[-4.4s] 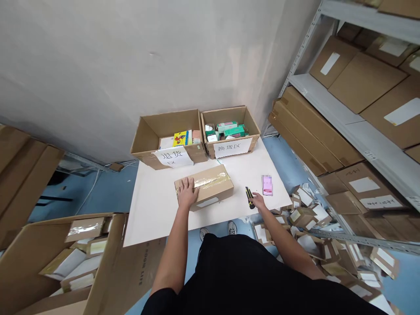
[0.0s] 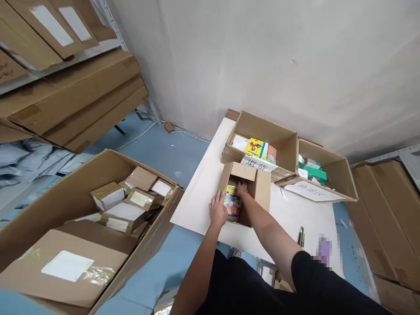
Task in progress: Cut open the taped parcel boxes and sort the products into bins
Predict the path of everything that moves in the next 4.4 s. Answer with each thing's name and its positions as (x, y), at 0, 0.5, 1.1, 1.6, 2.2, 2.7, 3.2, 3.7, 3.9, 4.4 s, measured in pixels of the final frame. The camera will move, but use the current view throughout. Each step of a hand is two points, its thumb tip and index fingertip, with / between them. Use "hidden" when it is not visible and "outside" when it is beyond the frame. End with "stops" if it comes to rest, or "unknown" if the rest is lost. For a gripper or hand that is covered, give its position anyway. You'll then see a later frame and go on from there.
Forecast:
cardboard parcel box with side label: (244, 194) (243, 196) (241, 194) (219, 190) (214, 189) stops
yellow and purple cartoon book: (232, 201) (231, 204) (239, 200) (268, 214) (256, 215) (250, 214) (267, 220) (298, 208) (297, 209) (301, 195)
clear plastic wrapper: hidden hidden (250, 214) (264, 211) (275, 209) (275, 209) (275, 209) hidden hidden hidden
left hand: (221, 208)/(225, 189) (221, 208)/(224, 188) (219, 206)/(222, 187) (199, 199)/(202, 183) (254, 232)/(260, 226) (249, 220)/(245, 215) (277, 233)/(271, 227) (322, 241)/(307, 222) (321, 240)/(304, 221) (348, 237)/(334, 207)
right hand: (233, 193)/(238, 184) (230, 194)/(232, 189) (253, 195)/(250, 191) (281, 207)/(281, 197) (264, 232)/(262, 220) (257, 237)/(253, 223) (277, 232)/(272, 219) (342, 241)/(328, 225) (350, 246)/(334, 229) (332, 240)/(330, 221)

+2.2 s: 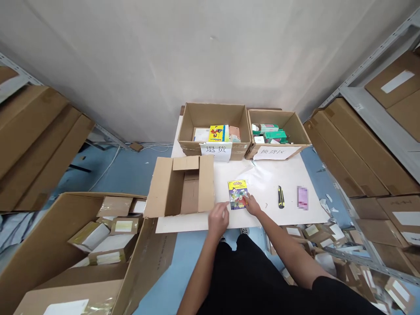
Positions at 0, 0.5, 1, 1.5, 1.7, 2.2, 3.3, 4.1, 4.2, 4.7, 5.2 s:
yellow and purple cartoon book: (238, 194) (234, 196) (244, 194) (253, 173) (252, 174) (252, 160) (250, 147) (239, 158) (236, 149) (225, 132) (225, 132)
left hand: (224, 210)/(229, 203) (232, 201)/(228, 199) (251, 202)/(246, 199) (270, 193)/(260, 183) (269, 193)/(258, 183) (288, 180)/(274, 161) (284, 167)/(274, 156) (244, 167)/(233, 155) (239, 154)/(230, 144) (229, 161)/(227, 158) (241, 196)/(240, 195)
right hand: (247, 206)/(244, 196) (244, 212)/(239, 202) (253, 201)/(249, 192) (290, 186)/(280, 177) (294, 187)/(284, 179) (280, 188)/(275, 173) (278, 175)/(272, 166) (264, 162)/(258, 158) (258, 150)/(252, 147) (254, 160)/(252, 154) (255, 199)/(253, 191)

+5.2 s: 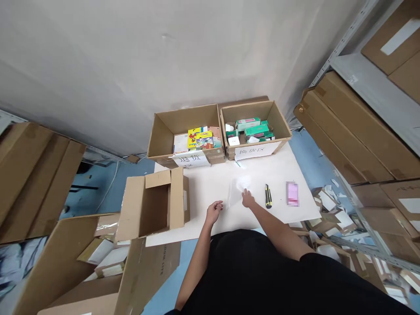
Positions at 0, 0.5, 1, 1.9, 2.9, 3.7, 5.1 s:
cardboard parcel box with side label: (156, 206) (156, 206) (160, 207) (176, 210) (361, 251) outside hidden
clear plastic wrapper: (239, 190) (241, 199) (222, 205) (171, 226) (352, 254) hidden hidden
left hand: (222, 204)/(222, 202) (237, 211)/(236, 205) (160, 221)/(159, 211) (175, 243)/(171, 234) (325, 278)/(328, 279) outside outside
right hand: (242, 202)/(241, 193) (239, 207)/(237, 204) (217, 215)/(223, 207) (189, 242)/(186, 235) (348, 297)/(348, 293) outside (104, 311)/(90, 297)

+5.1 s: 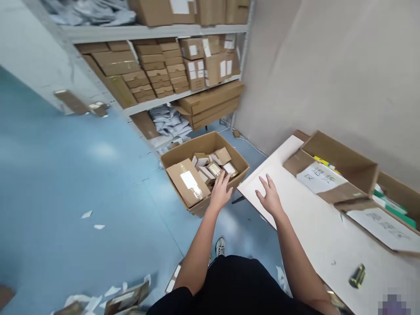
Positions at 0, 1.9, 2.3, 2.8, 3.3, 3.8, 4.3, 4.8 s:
black and yellow utility knife: (358, 276) (358, 276) (358, 276) (358, 276) (358, 276) (358, 276) (358, 276) (357, 266)
taped cardboard parcel box with top label: (188, 182) (188, 170) (200, 174) (253, 161) (325, 209) (330, 209) (326, 207) (324, 209)
right hand: (257, 191)/(259, 178) (205, 182)/(201, 172) (213, 177)/(209, 167) (263, 181)/(264, 170) (320, 235)/(325, 225) (335, 231)/(342, 222) (352, 250)/(363, 245) (362, 255)/(368, 251)

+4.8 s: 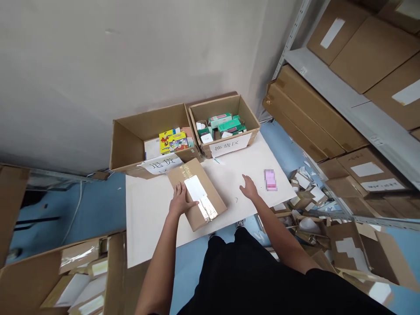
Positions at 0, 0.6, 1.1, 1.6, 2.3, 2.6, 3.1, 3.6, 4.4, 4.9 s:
black and yellow utility knife: (247, 185) (243, 182) (191, 174) (200, 191) (215, 219) (230, 220) (231, 195) (215, 167) (222, 191) (222, 190)
taped cardboard parcel box with top label: (197, 193) (199, 193) (202, 194) (201, 195) (203, 192) (202, 192) (198, 194) (185, 199) stops
left hand: (196, 201)/(183, 182) (203, 204)/(184, 184) (203, 206)/(190, 182) (204, 204)/(192, 182) (200, 207)/(192, 182) (198, 206)/(190, 182) (196, 201)/(184, 188) (191, 208)/(180, 203) (193, 200)/(184, 191) (193, 200)/(184, 191)
right hand: (241, 186)/(242, 175) (242, 187)/(244, 181) (193, 178)/(190, 167) unknown

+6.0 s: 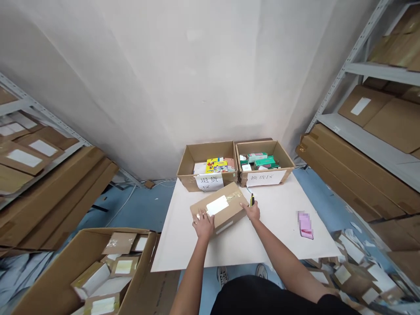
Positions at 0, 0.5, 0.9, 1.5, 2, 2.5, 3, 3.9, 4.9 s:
black and yellow utility knife: (251, 201) (245, 215) (242, 195) (270, 202) (256, 203) (257, 205) (250, 202) (248, 202) (265, 206)
taped cardboard parcel box with top label: (219, 209) (228, 220) (225, 210) (234, 212) (227, 208) (220, 204) (220, 204) (219, 205) (229, 216)
left hand: (212, 217)/(205, 212) (219, 211)/(218, 203) (219, 213)/(212, 209) (231, 216)/(217, 211) (235, 215)/(225, 202) (233, 204)/(218, 199) (233, 204)/(218, 198) (232, 204)/(218, 198) (237, 216)/(230, 214)
right hand: (242, 203)/(251, 203) (237, 220)/(246, 212) (236, 205)/(242, 195) (262, 207)/(270, 203) (250, 211)/(255, 203) (257, 209)/(257, 203) (249, 207)/(249, 198) (247, 208)/(246, 199) (253, 208)/(266, 201)

